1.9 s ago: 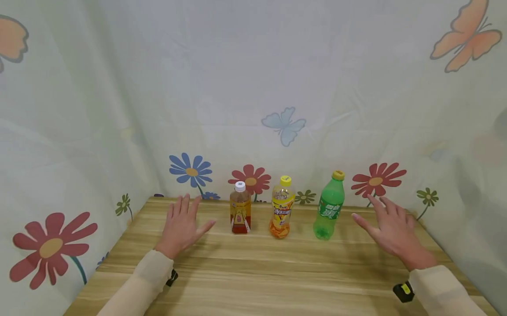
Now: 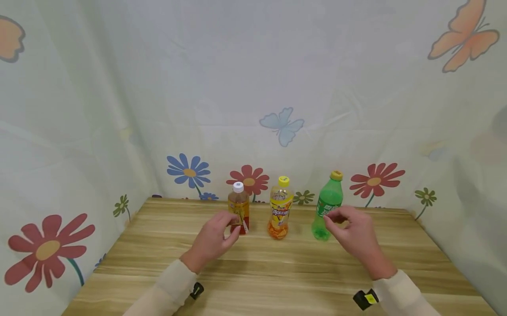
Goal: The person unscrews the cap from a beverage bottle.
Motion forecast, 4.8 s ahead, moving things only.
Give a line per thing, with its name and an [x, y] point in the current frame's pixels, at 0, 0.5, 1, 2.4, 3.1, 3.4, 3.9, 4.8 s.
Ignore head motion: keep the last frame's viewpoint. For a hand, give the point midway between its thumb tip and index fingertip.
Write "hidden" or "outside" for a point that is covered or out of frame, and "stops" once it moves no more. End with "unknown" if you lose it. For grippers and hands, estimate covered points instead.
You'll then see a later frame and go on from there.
left hand: [244, 224] [257, 223] [266, 217] [277, 213] [281, 209] [283, 207] [287, 204] [291, 204]
right hand: [328, 217] [312, 212] [305, 206] [292, 182] [288, 178] [287, 177] stops

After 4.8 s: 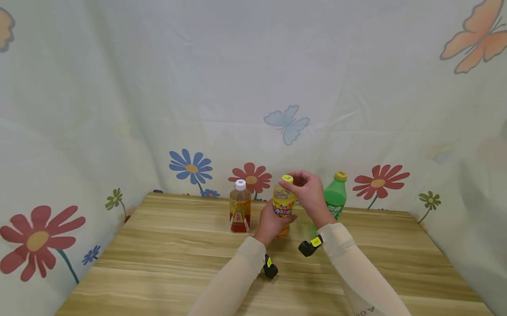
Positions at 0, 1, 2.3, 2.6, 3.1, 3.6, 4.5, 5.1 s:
iced tea bottle with yellow label: [283, 207] [282, 211] [281, 232] [282, 236] stops
yellow bottle cap: [287, 179] [287, 180] [287, 197] [288, 200] stops
left hand: [293, 204] [291, 208] [292, 228] [295, 232] [296, 233] unknown
right hand: [286, 178] [286, 179] [284, 197] stops

